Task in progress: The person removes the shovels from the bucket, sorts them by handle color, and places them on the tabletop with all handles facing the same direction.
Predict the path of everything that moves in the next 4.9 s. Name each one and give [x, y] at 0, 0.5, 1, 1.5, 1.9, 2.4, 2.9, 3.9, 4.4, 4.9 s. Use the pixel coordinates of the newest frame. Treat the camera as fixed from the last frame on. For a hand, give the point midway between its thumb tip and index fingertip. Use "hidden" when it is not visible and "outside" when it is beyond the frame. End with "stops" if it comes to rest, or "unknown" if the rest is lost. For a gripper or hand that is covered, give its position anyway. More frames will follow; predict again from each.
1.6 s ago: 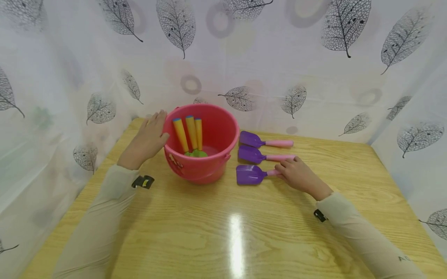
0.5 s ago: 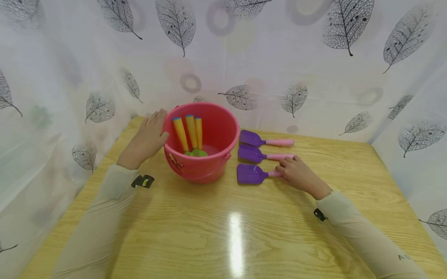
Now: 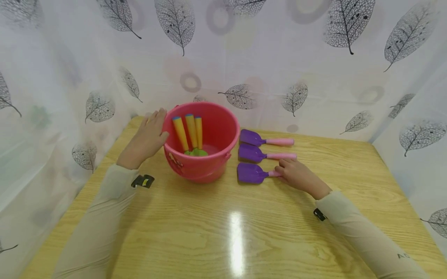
right hand: [277, 175] [278, 176] [282, 175] [282, 171] [284, 156] [271, 138] [246, 127] [203, 129] [192, 133] [186, 131]

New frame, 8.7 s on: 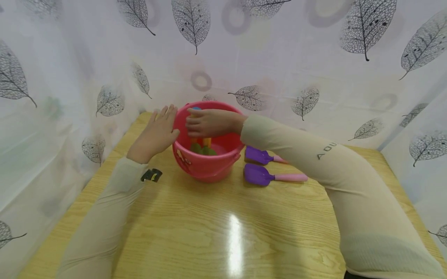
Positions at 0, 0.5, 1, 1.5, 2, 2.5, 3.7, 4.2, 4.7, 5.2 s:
green toy shovel with yellow handle: [195, 139] [193, 134] [196, 126] [204, 119] [214, 118] [227, 108] [232, 111] [244, 111] [261, 112] [278, 114]
right hand: [193, 133] [193, 123] [199, 115] [215, 106] [230, 106] [242, 102] [245, 109] [258, 110] [275, 109] [290, 110]

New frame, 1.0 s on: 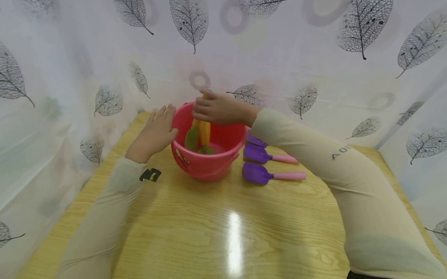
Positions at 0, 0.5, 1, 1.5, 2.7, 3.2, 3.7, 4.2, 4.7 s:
green toy shovel with yellow handle: [195, 126] [202, 118] [213, 117] [226, 107] [230, 110] [242, 110] [260, 111] [276, 112] [294, 115]
right hand: [198, 114] [213, 105] [229, 105] [241, 101] [243, 108] [256, 108] [273, 108] [288, 109] [306, 114]

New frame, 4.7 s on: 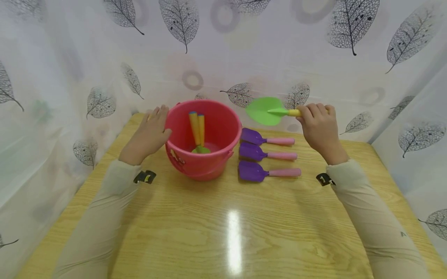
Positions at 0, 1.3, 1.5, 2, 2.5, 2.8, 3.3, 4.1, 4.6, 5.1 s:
green toy shovel with yellow handle: [286, 112] [306, 124] [307, 125] [314, 128] [319, 131] [324, 133] [328, 136] [331, 142] [332, 145] [333, 148]
right hand: [298, 111] [319, 126] [321, 128] [327, 132] [333, 134] [337, 136] [341, 139] [344, 146] [344, 149] [345, 152]

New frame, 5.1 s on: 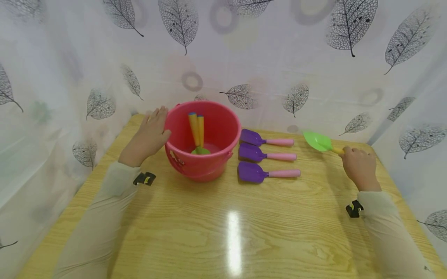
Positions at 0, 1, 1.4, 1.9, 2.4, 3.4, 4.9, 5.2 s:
green toy shovel with yellow handle: [332, 149] [331, 153] [330, 154] [330, 155] [330, 156] [328, 158] [319, 159] [320, 159]
right hand: [344, 153] [343, 158] [343, 159] [342, 160] [342, 161] [339, 166] [326, 170] [325, 170]

